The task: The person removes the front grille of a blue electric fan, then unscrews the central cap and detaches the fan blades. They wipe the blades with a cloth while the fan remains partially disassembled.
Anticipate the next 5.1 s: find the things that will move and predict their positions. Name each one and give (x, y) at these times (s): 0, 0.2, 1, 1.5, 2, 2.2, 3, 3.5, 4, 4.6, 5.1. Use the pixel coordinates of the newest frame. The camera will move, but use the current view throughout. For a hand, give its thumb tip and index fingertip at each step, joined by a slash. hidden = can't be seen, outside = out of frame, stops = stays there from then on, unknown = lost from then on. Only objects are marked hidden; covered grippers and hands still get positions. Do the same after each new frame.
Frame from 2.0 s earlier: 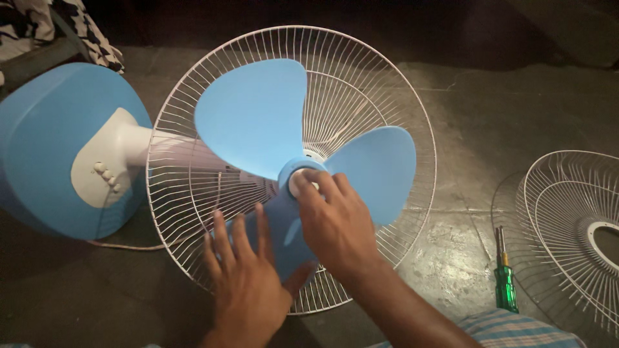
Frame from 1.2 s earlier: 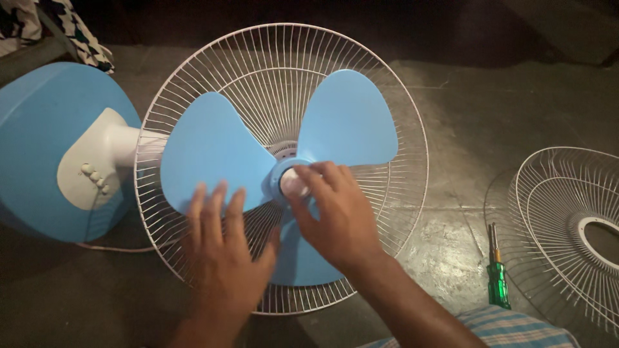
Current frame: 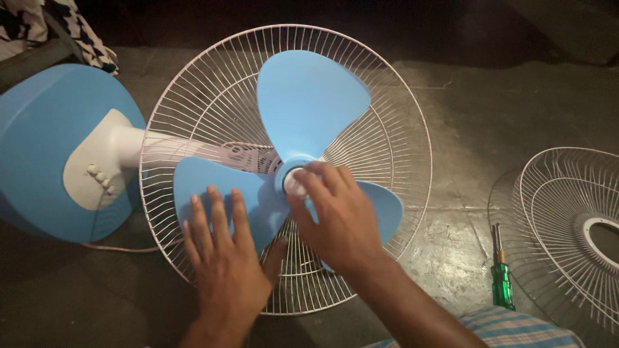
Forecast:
left hand: (285, 237)/(232, 190) (283, 239)/(231, 194) (275, 256)/(232, 179) (298, 254)/(240, 199) (270, 225)/(219, 182) (280, 224)/(248, 185) (293, 217)/(278, 173) (290, 235)/(274, 198) (304, 236)/(285, 191) (298, 226)/(290, 181) (300, 225)/(287, 205)
right hand: (292, 196)/(297, 174) (303, 206)/(288, 178) (292, 204)/(299, 170) (297, 201)/(298, 178) (294, 198)/(308, 182) (292, 198)/(293, 170) (308, 190)/(314, 183) (308, 187)/(318, 181) (306, 187)/(303, 175) (301, 204)/(304, 203) (319, 180)/(320, 165)

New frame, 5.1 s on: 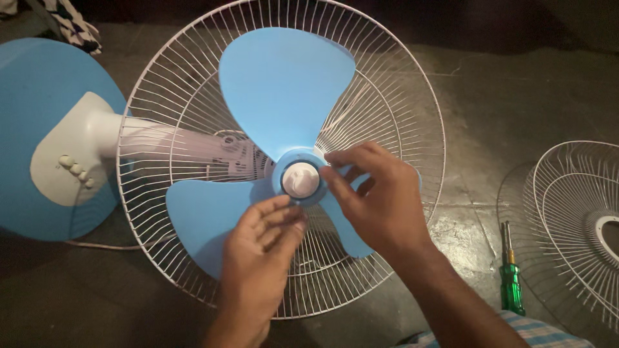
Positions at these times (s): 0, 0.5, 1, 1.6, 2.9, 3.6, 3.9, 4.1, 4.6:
left hand: (303, 223)/(289, 199) (312, 229)/(291, 180) (300, 219)/(284, 169) (306, 229)/(291, 187) (310, 227)/(291, 180) (295, 221)/(278, 187) (311, 230)/(292, 186) (307, 228)/(287, 179) (303, 218)/(280, 177)
right hand: (325, 174)/(327, 158) (316, 189)/(318, 181) (306, 200)/(312, 197) (310, 187)/(303, 170) (319, 189)/(305, 170) (319, 186)/(321, 175) (309, 190)/(305, 168) (312, 196)/(308, 173) (316, 194)/(318, 189)

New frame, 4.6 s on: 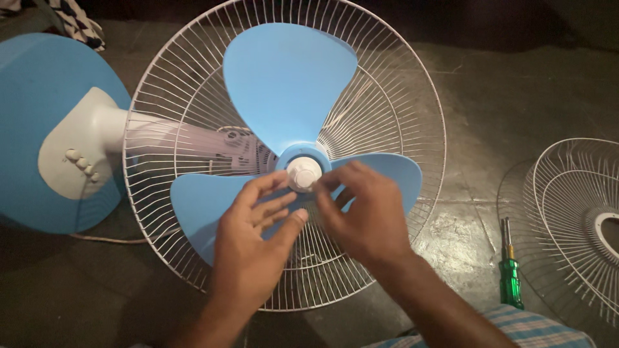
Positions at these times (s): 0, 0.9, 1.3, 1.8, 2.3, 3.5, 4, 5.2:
left hand: (304, 213)/(281, 172) (303, 223)/(292, 166) (298, 223)/(288, 190) (300, 227)/(285, 178) (299, 218)/(287, 184) (314, 237)/(288, 182) (306, 243)/(294, 167) (298, 242)/(283, 167)
right hand: (317, 190)/(319, 184) (306, 200)/(311, 190) (318, 190)/(324, 173) (310, 199)/(315, 180) (311, 191)/(317, 180) (317, 190)/(321, 157) (308, 212)/(317, 181) (301, 220)/(302, 202)

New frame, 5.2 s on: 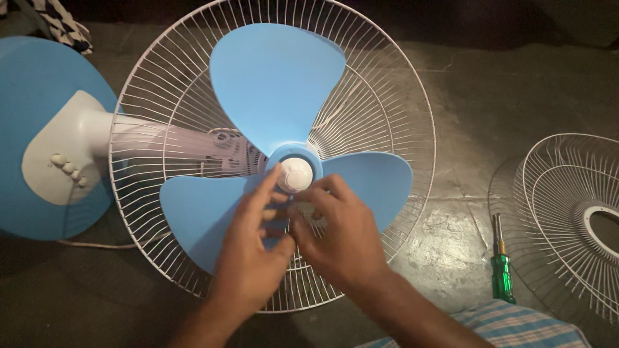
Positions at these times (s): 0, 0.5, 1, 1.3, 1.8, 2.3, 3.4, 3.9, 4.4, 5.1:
left hand: (292, 241)/(276, 167) (292, 232)/(273, 172) (283, 222)/(272, 158) (277, 213)/(262, 172) (286, 219)/(272, 168) (281, 210)/(264, 155) (288, 233)/(281, 170) (296, 228)/(282, 176) (286, 235)/(287, 168) (296, 229)/(274, 176)
right hand: (294, 219)/(295, 201) (311, 187)/(305, 154) (299, 209)/(310, 185) (310, 195)/(316, 165) (301, 200)/(308, 174) (295, 213)/(299, 196) (303, 205)/(310, 186) (304, 191)/(298, 161) (296, 213)/(302, 191) (300, 203)/(313, 166)

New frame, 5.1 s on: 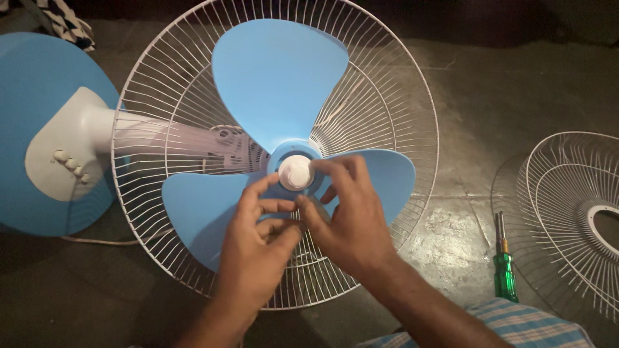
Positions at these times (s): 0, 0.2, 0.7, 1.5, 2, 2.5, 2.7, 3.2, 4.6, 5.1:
left hand: (298, 228)/(276, 175) (298, 228)/(276, 165) (291, 220)/(278, 179) (290, 227)/(284, 171) (275, 217)/(280, 173) (287, 231)/(286, 170) (291, 232)/(281, 163) (290, 226)/(281, 173) (294, 221)/(279, 169) (291, 219)/(277, 181)
right hand: (303, 202)/(315, 166) (301, 194)/(317, 171) (309, 187)/(322, 174) (305, 201)/(312, 183) (312, 194)/(323, 168) (305, 210)/(310, 170) (295, 216)/(309, 180) (311, 198)/(308, 157) (304, 203)/(314, 168) (301, 195)/(315, 174)

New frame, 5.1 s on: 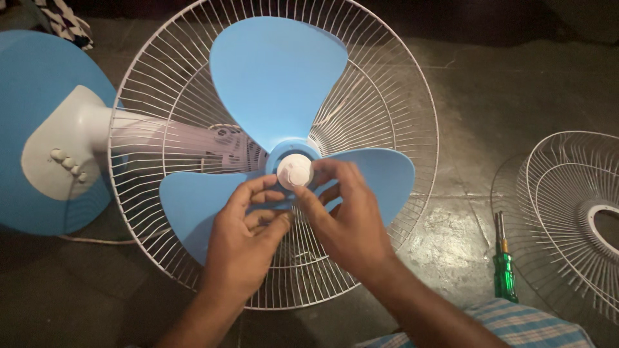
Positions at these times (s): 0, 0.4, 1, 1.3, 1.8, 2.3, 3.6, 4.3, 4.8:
white round fan cap: (295, 171) (295, 173) (296, 173) (292, 172) (294, 171) (296, 171) (290, 183) (314, 196) (428, 208)
left hand: (290, 217)/(276, 180) (291, 214)/(277, 181) (290, 216)/(278, 178) (292, 221)/(278, 178) (280, 211)/(276, 166) (292, 220)/(285, 171) (282, 194)/(275, 173) (315, 210)/(303, 184) (420, 223)/(415, 200)
right hand: (299, 193)/(314, 173) (300, 189)/(311, 175) (308, 190)/(322, 177) (304, 192)/(303, 163) (302, 196)/(308, 180) (304, 192)/(307, 162) (296, 198)/(298, 172) (325, 205)/(318, 182) (445, 207)/(432, 205)

